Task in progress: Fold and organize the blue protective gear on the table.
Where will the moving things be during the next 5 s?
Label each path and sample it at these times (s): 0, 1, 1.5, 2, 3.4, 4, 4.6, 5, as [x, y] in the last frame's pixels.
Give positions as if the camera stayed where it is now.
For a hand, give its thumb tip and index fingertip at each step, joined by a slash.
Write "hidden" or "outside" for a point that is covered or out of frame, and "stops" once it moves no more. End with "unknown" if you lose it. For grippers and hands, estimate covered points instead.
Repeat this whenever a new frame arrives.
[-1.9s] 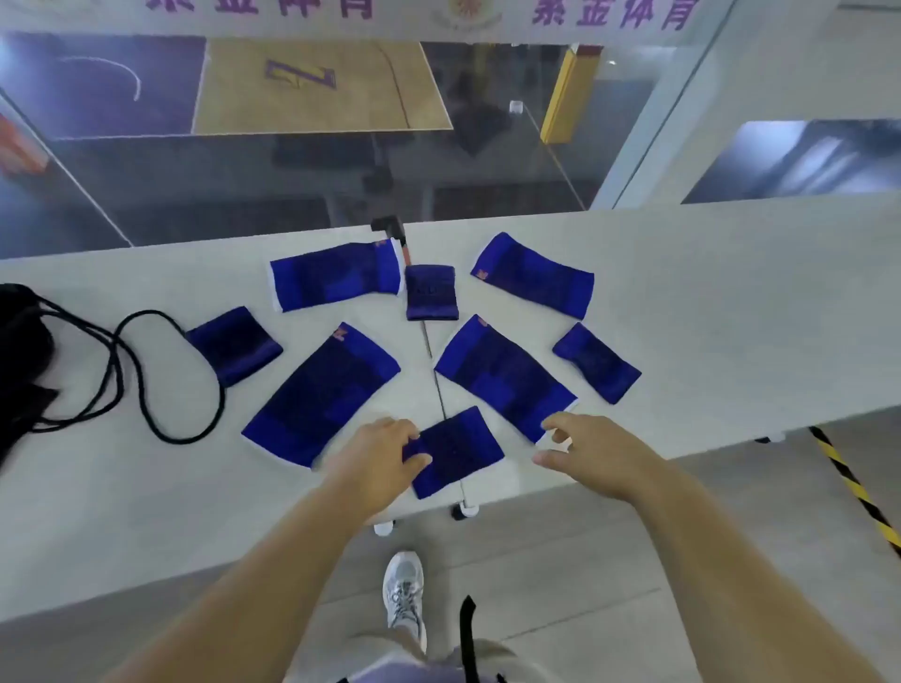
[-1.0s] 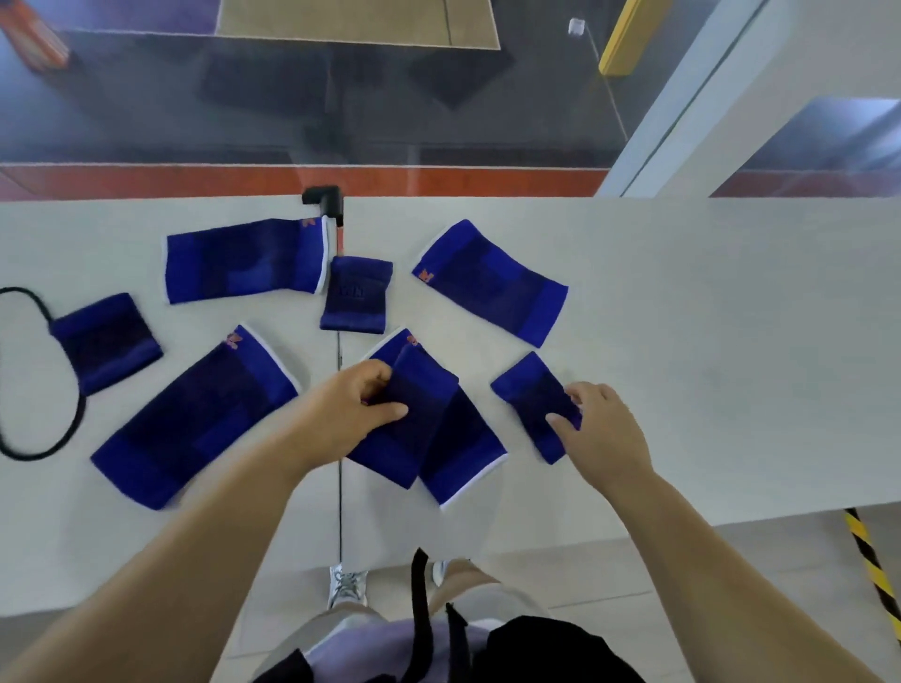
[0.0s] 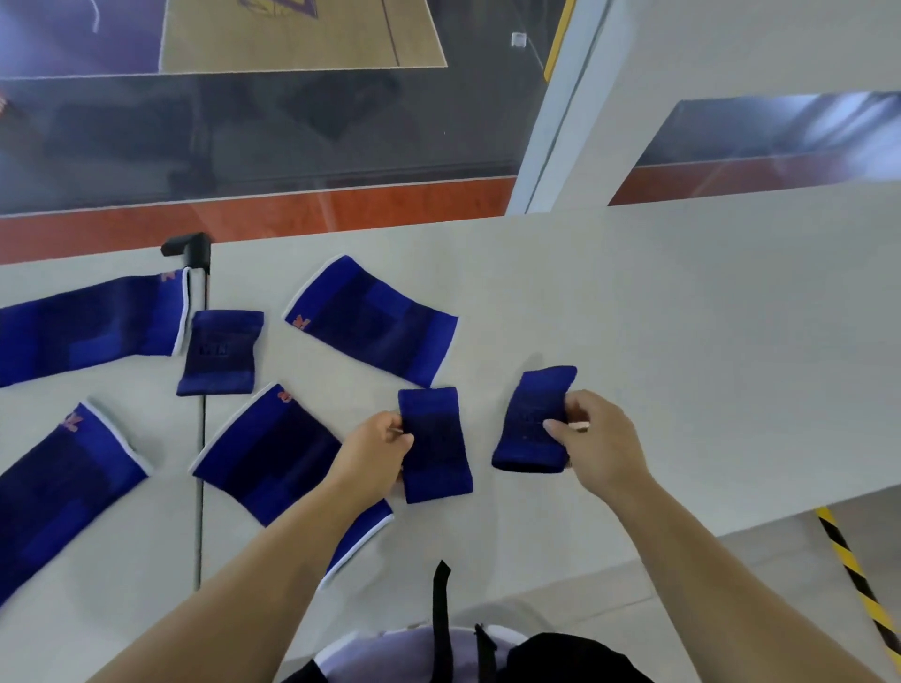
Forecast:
small blue wristband: [435, 444] [426, 448] [448, 445] [492, 460] [514, 448] stops
small blue wristband: [535, 420] [431, 436] [448, 431] [492, 449] [513, 438] stops
small blue wristband with lettering: [221, 352] [221, 352] [221, 352] [221, 352] [216, 351] [217, 356] [33, 398] [44, 408]
left hand: [406, 432]/[416, 432] [406, 426]/[395, 408] [431, 439]/[434, 410] [425, 447]/[418, 433] [38, 466]/[37, 467] [1, 466]/[10, 460] outside outside
right hand: [552, 424]/[554, 422] [444, 442]/[466, 420] [465, 442]/[459, 420] [503, 435]/[511, 429] [202, 357]/[233, 341] [200, 351]/[216, 331] [6, 390]/outside [27, 399]/outside

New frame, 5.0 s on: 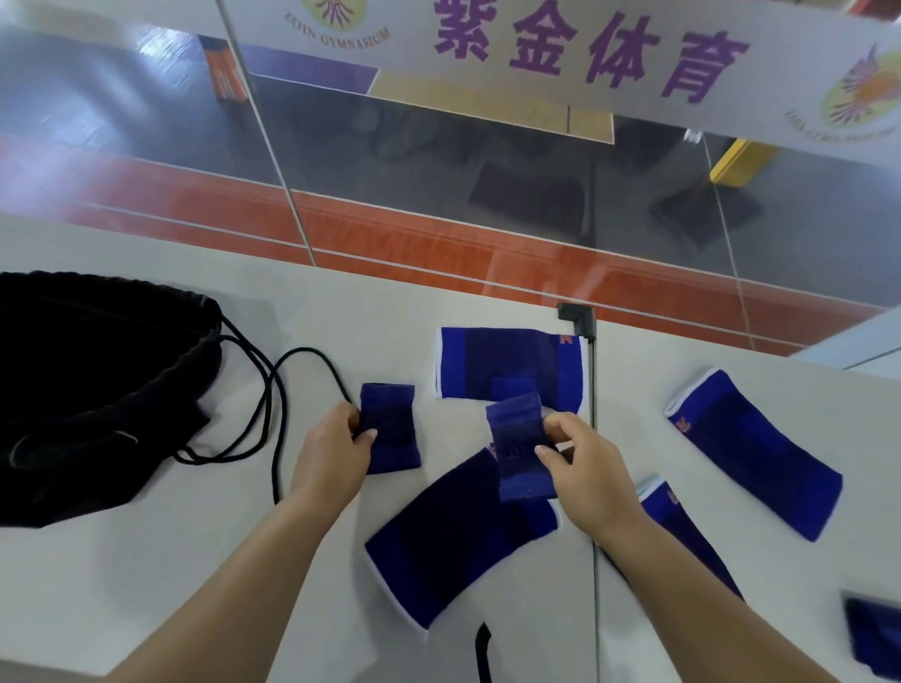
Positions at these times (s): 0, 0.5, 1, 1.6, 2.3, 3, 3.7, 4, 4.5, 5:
small blue wristband: [876, 641] [876, 641] [876, 641] [876, 641] [876, 641] [894, 654] [875, 635] [888, 606] outside outside
small blue wristband: [876, 629] [876, 629] [876, 629] [876, 629] [876, 629] [890, 638] [871, 623] [881, 594] outside outside
small blue wristband with lettering: [521, 446] [489, 441] [493, 466] [554, 497] [751, 576] outside outside outside outside outside
small blue wristband with lettering: [389, 427] [474, 441] [482, 464] [543, 502] [719, 580] outside [878, 631] [878, 597] outside outside
long blue knee sleeve with white trim: [687, 542] [687, 542] [687, 542] [687, 542] [687, 542] [687, 542] [687, 542] [687, 542] [687, 542] [715, 596]
left hand: [370, 426]/[365, 428] [439, 446]/[457, 440] [462, 450]/[481, 458] [543, 526]/[554, 465] [780, 591]/[779, 579] outside outside [867, 649]/[892, 629] outside/[888, 574] [704, 591]/[677, 532]
right hand: [538, 442]/[529, 425] [515, 450]/[512, 425] [512, 471]/[518, 462] [580, 534]/[586, 472] [828, 601]/[826, 599] outside outside outside outside [811, 501]/[803, 473]

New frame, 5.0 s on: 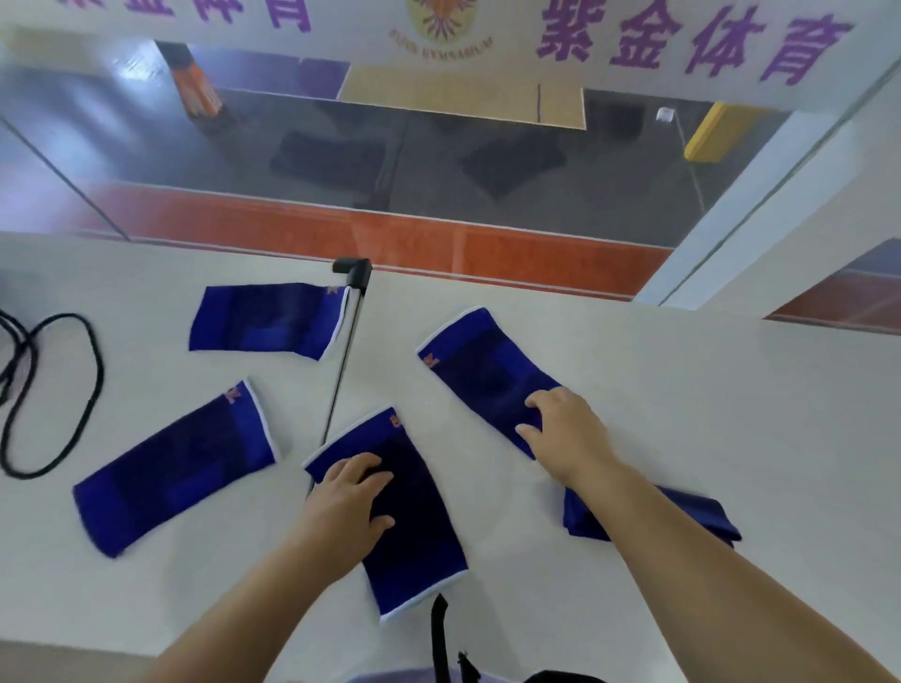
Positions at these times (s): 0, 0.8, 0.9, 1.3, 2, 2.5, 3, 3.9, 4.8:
long blue knee sleeve with white trim: [176, 468] [176, 468] [176, 468] [176, 468] [176, 468] [205, 454] [253, 446] [288, 456] [348, 456]
long blue knee sleeve with white trim: [394, 510] [393, 446] [392, 445] [356, 450] [356, 450] [356, 450] [356, 450] [342, 457] [315, 434]
blue elbow sleeve with white trim: [490, 377] [489, 396] [488, 388] [430, 388] [423, 434] [411, 421] [473, 390] stops
left hand: [397, 508]/[394, 458] [391, 453]/[398, 416] [384, 451]/[390, 421] [340, 464]/[347, 438] [304, 469]/[311, 432] [248, 448]/[214, 395] [297, 441]/[252, 393] [257, 404]/[261, 394] [309, 420]/[330, 404]
right hand: [519, 419]/[527, 395] [538, 408]/[546, 392] [538, 388]/[543, 380] [408, 463]/[416, 442] [424, 444]/[462, 421] [437, 411]/[433, 399] [479, 400]/[503, 362] [371, 447]/[382, 417] [371, 414]/[346, 380]

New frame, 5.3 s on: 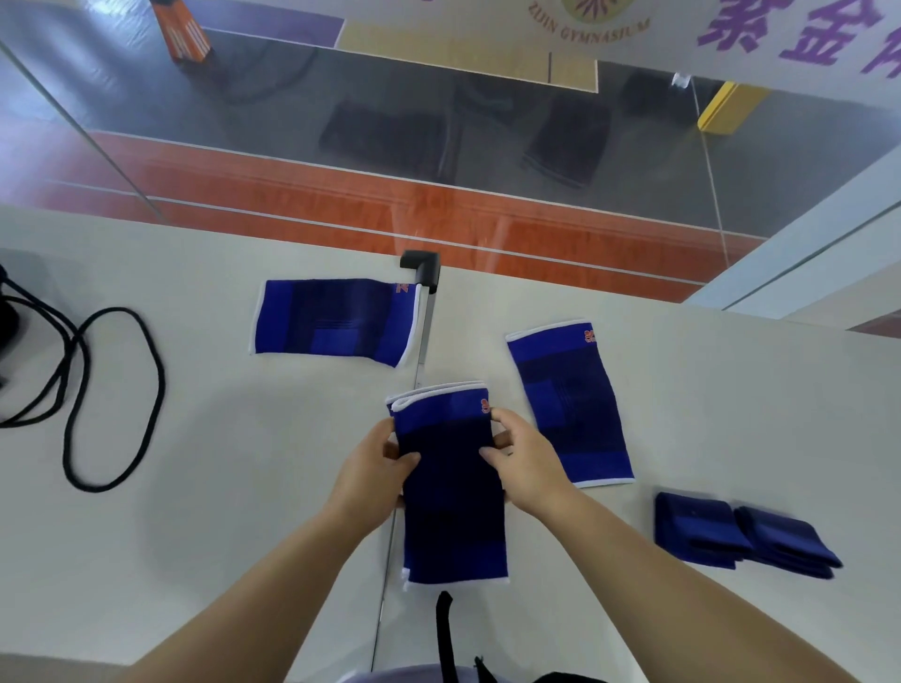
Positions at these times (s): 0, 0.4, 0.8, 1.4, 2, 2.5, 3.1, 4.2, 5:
long blue knee sleeve with white trim: [449, 487] [448, 476] [447, 483] [452, 478] [497, 488] [533, 562] [544, 563] [541, 547] [541, 547]
long blue knee sleeve with white trim: [452, 484] [450, 473] [449, 480] [453, 476] [501, 479] [533, 546] [544, 546] [542, 536] [542, 536]
blue elbow sleeve with white trim: [572, 404] [572, 404] [572, 404] [572, 404] [572, 404] [572, 404] [572, 404] [531, 408] [448, 407]
blue elbow sleeve with white trim: [336, 320] [336, 320] [336, 320] [336, 320] [336, 320] [336, 320] [336, 320] [336, 320] [328, 375]
left hand: [415, 450]/[418, 427] [408, 429]/[402, 429] [413, 465]/[400, 459] [406, 448]/[401, 444] [460, 458]/[465, 449] [486, 519]/[479, 490] [478, 486]/[472, 473] [382, 431]/[378, 421] [320, 391]/[324, 394]
right hand: [484, 444]/[473, 413] [479, 431]/[475, 404] [478, 466]/[496, 443] [495, 449]/[504, 424] [524, 465]/[529, 458] [553, 514]/[568, 483] [554, 566]/[550, 522] [538, 409]/[578, 392] [471, 404]/[482, 393]

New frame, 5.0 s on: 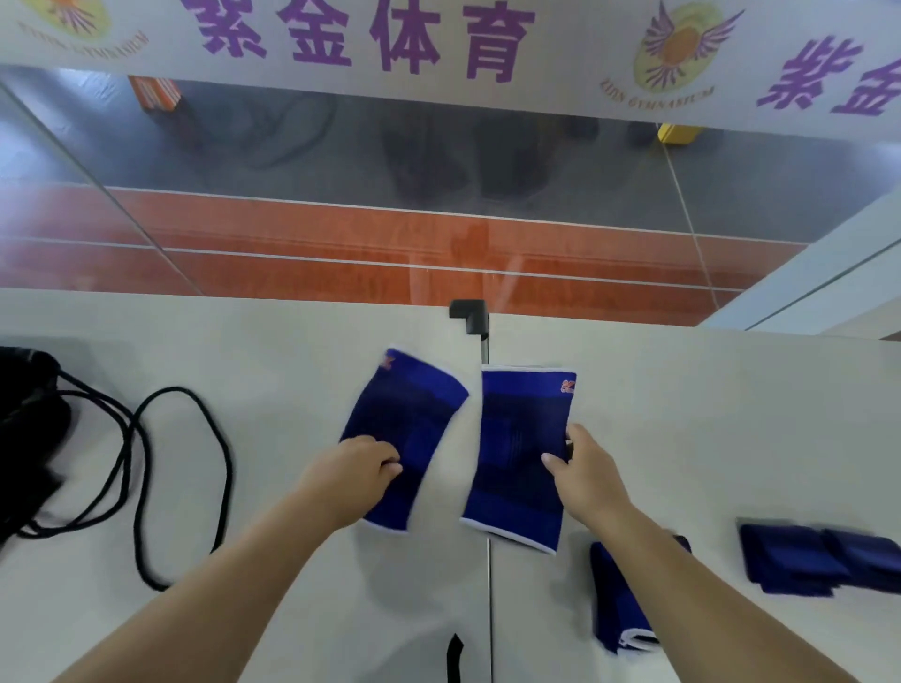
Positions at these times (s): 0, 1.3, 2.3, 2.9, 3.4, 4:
blue elbow sleeve with white trim: [521, 456] [492, 538] [477, 544] [476, 541] [472, 547] [485, 533]
blue elbow sleeve with white trim: [400, 437] [442, 509] [468, 535] [475, 542] [472, 551] [488, 531]
left hand: [399, 456]/[397, 457] [419, 499]/[408, 466] [438, 525]/[434, 506] [435, 527]/[432, 531] [427, 547]/[418, 527] [453, 524]/[455, 504]
right hand: [546, 452]/[552, 439] [529, 505]/[517, 511] [496, 519]/[503, 502] [521, 539]/[527, 548] [523, 551]/[527, 513] [528, 529]/[528, 521]

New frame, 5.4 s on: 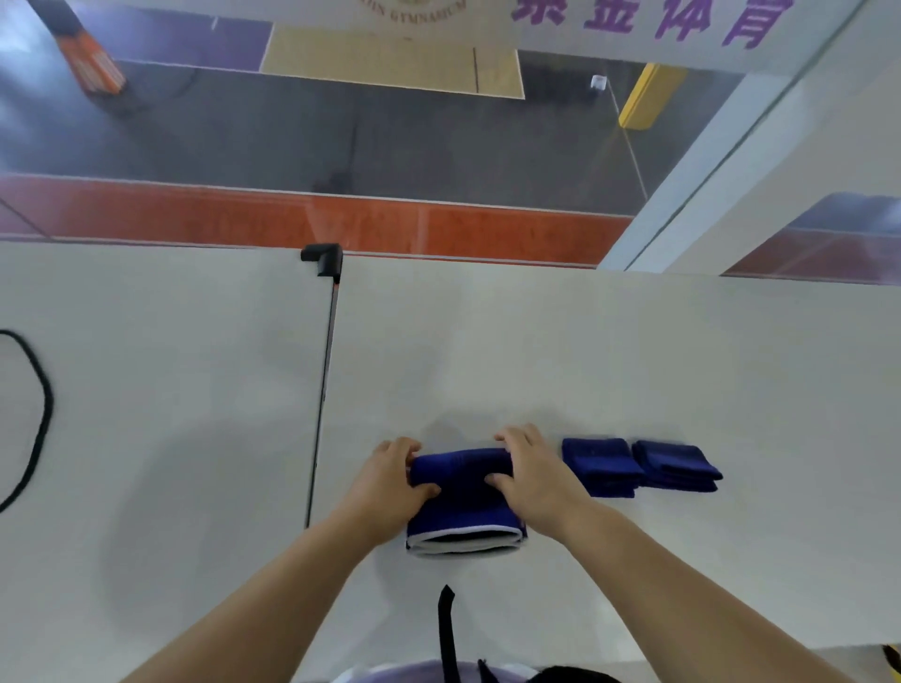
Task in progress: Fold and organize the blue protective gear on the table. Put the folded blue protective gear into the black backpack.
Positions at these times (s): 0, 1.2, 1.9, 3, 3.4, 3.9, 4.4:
long blue knee sleeve with white trim: [466, 521] [204, 629] outside outside outside outside outside
long blue knee sleeve with white trim: [466, 513] [197, 619] outside outside outside outside outside
blue elbow sleeve with white trim: [465, 500] [207, 626] outside outside outside outside outside
blue elbow sleeve with white trim: [463, 491] [205, 623] outside outside outside outside outside
left hand: [435, 485]/[424, 454] [27, 673]/[47, 626] outside outside outside outside outside
right hand: [487, 468]/[493, 437] [228, 576]/[207, 553] outside outside outside outside outside

